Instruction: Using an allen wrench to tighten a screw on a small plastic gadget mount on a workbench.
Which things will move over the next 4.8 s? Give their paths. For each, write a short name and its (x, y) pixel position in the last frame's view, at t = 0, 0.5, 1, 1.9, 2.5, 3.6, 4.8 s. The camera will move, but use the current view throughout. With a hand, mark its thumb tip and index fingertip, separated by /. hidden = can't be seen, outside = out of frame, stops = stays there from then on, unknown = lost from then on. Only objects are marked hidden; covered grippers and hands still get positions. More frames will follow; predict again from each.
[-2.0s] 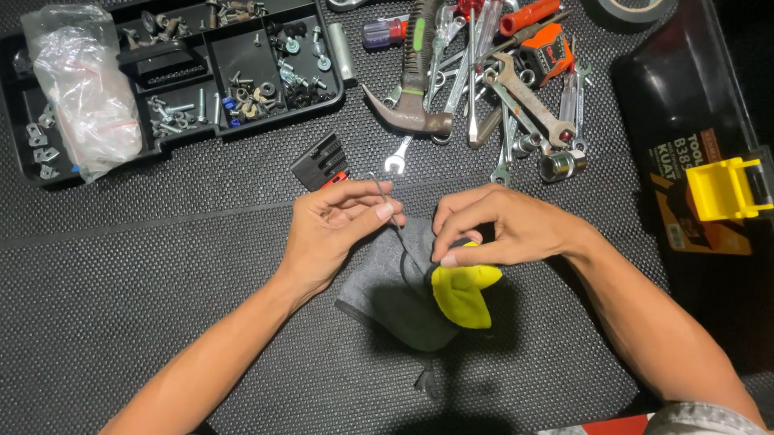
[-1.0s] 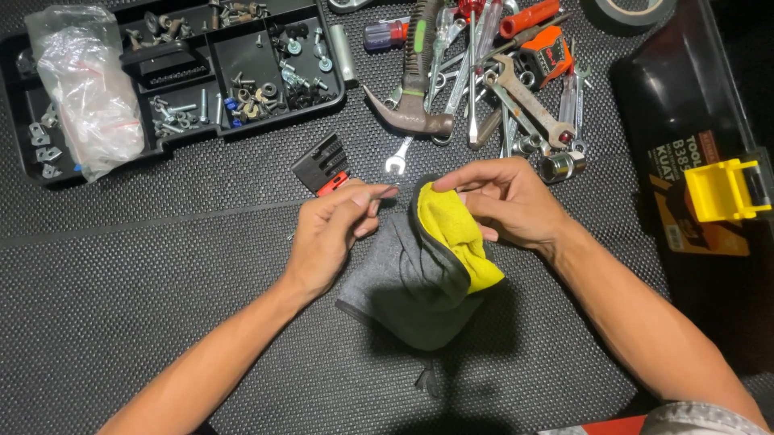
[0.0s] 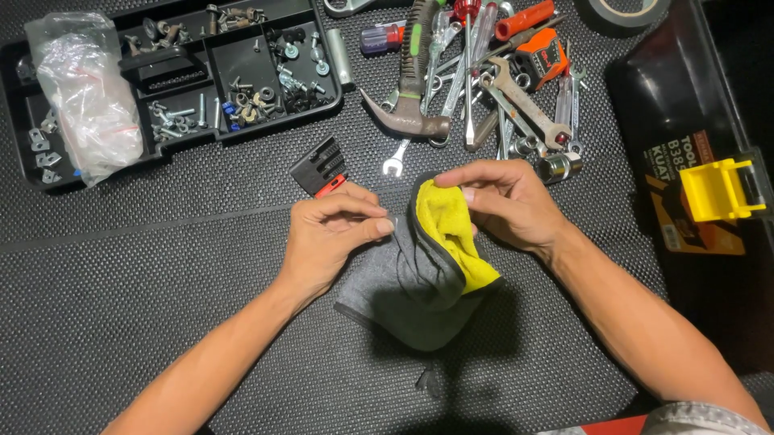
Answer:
thin metal allen wrench: (394, 225) (384, 201) (403, 227) (403, 226) (400, 234) (404, 233) (409, 224)
left hand: (389, 222)/(385, 205) (380, 205)/(394, 199) (408, 234)/(412, 221) (402, 226)/(409, 213) (404, 226)/(414, 222) stops
right hand: (464, 197)/(440, 179) (452, 219)/(439, 196) (445, 207)/(433, 178) (426, 214)/(417, 206) (430, 210)/(419, 208) (429, 212)/(415, 206) (438, 206)/(427, 198)

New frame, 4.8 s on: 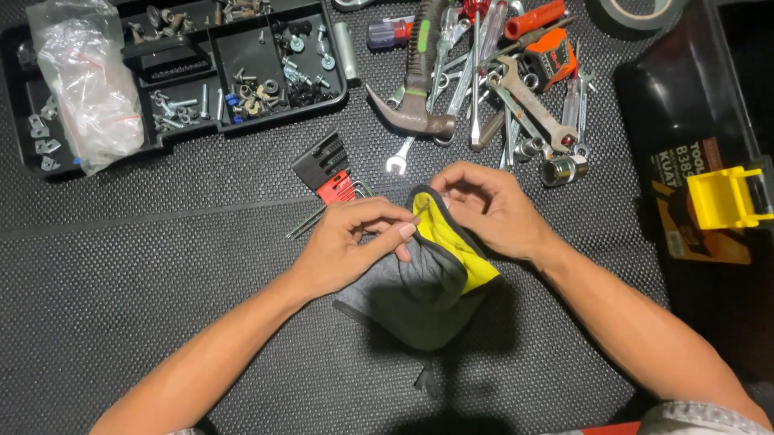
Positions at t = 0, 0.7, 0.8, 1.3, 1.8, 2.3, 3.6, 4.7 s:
left hand: (409, 230)/(420, 223) (414, 233)/(424, 228) (417, 235)/(424, 230) (419, 234)/(422, 230) (418, 234)/(423, 230) (419, 236)/(424, 232) (418, 249)/(422, 237) (417, 237)/(412, 226)
right hand: (442, 205)/(431, 197) (445, 205)/(439, 229) (445, 202)/(438, 228) (444, 210)/(438, 221) (445, 199)/(438, 221) (446, 196)/(434, 222) (441, 201)/(436, 208) (459, 172)/(442, 193)

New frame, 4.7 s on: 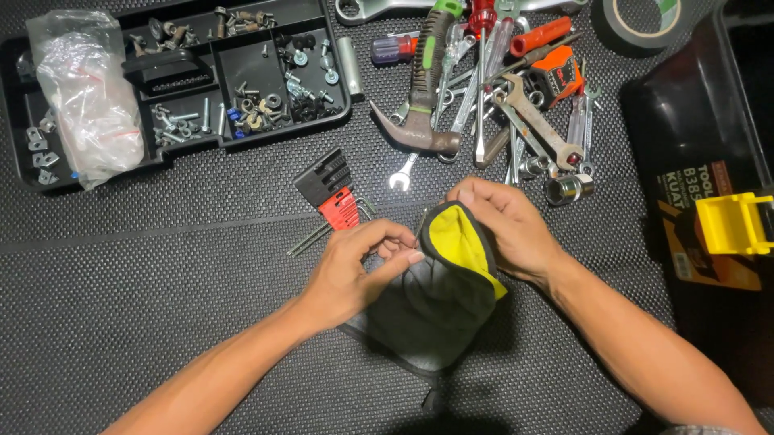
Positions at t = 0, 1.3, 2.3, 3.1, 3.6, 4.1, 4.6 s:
thin metal allen wrench: (420, 232) (424, 228) (427, 246) (429, 245) (429, 252) (433, 255) (426, 229)
left hand: (419, 258)/(414, 246) (422, 253)/(417, 249) (426, 264)/(425, 258) (423, 261)/(432, 258) (427, 266)/(427, 262) (424, 256)/(426, 256) (420, 249)/(424, 242)
right hand: (462, 190)/(444, 212) (454, 205)/(434, 219) (436, 234)/(436, 231) (430, 244)/(421, 236) (441, 241)/(431, 238) (451, 236)/(436, 248) (472, 195)/(449, 195)

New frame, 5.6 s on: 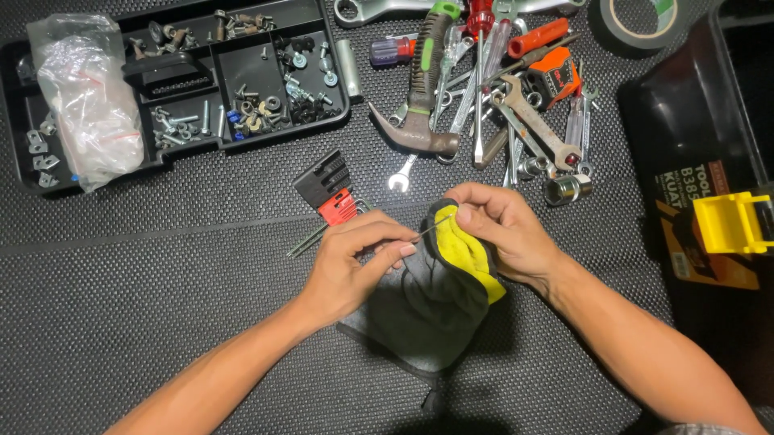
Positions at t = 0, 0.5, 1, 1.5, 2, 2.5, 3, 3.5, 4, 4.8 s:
left hand: (411, 243)/(417, 241) (414, 244)/(416, 238) (422, 253)/(421, 249) (420, 255)/(421, 253) (418, 257)/(420, 249) (423, 262)/(420, 244) (420, 251)/(422, 251) (422, 250)/(426, 260) (422, 257)/(417, 255) (423, 262)/(415, 258)
right hand: (456, 208)/(439, 211) (449, 211)/(432, 207) (435, 235)/(429, 222) (440, 233)/(434, 224) (440, 227)/(434, 230) (448, 219)/(440, 217) (439, 231)/(433, 230) (452, 220)/(445, 216) (433, 236)/(423, 236) (443, 237)/(440, 233)

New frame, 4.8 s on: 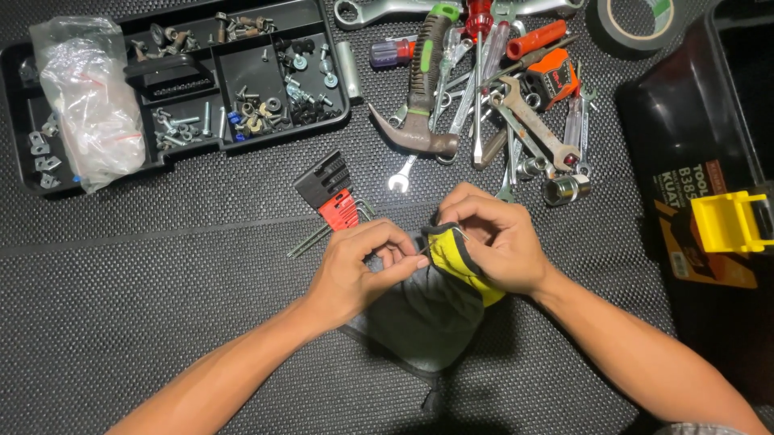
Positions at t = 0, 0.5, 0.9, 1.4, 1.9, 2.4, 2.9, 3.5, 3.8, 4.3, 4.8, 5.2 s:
thin metal allen wrench: (431, 244) (420, 244) (432, 234) (408, 235) (398, 229) (404, 233) (389, 225) (423, 226) (422, 224) (426, 236) (426, 224) (431, 228)
gray and yellow cloth: (428, 298) (424, 302) (423, 301) (417, 306) (415, 305) (418, 299) (416, 298) (429, 286) (424, 290) (425, 298) (434, 276) (424, 294)
left hand: (423, 263)/(414, 259) (415, 252)/(420, 260) (419, 255)/(417, 255) (413, 253)/(411, 242) (398, 232)/(404, 232) (398, 232)/(396, 216) (382, 222)/(388, 220) (409, 241)/(413, 231) (408, 239)/(413, 228) (415, 248)/(417, 246) (407, 241)/(411, 239) (414, 247)/(416, 249)
right hand: (442, 238)/(439, 234) (432, 240)/(424, 240) (434, 234)/(424, 237) (414, 259)/(424, 260) (413, 253)/(424, 256) (430, 237)/(423, 235) (435, 231)/(431, 231) (471, 195)/(459, 194) (450, 224)/(439, 205) (435, 233)/(427, 227) (472, 182)/(464, 178) (432, 234)/(424, 235)

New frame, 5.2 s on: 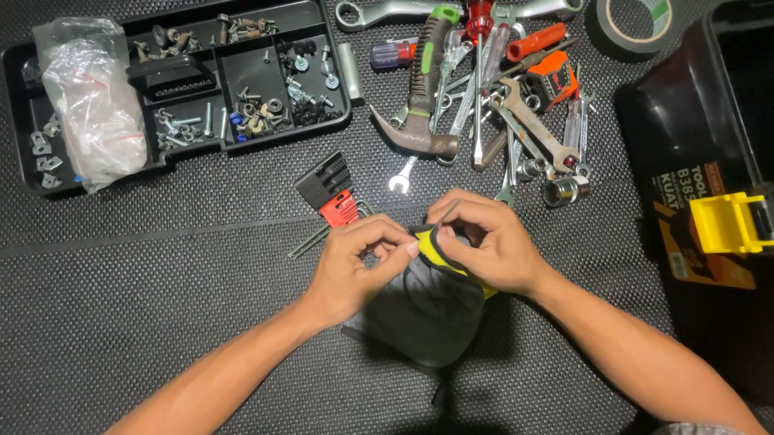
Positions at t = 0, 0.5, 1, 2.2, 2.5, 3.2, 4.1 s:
thin metal allen wrench: (432, 227) (433, 224) (422, 240) (431, 230) (430, 223) (429, 224) (437, 225)
gray and yellow cloth: (424, 294) (436, 277) (425, 297) (434, 282) (427, 289) (435, 278) (427, 294)
right hand: (432, 233)/(424, 234) (474, 181)/(462, 186) (422, 237)/(435, 244) (464, 191)/(454, 197) (444, 225)/(445, 227) (471, 182)/(463, 187) (439, 228)/(426, 231)

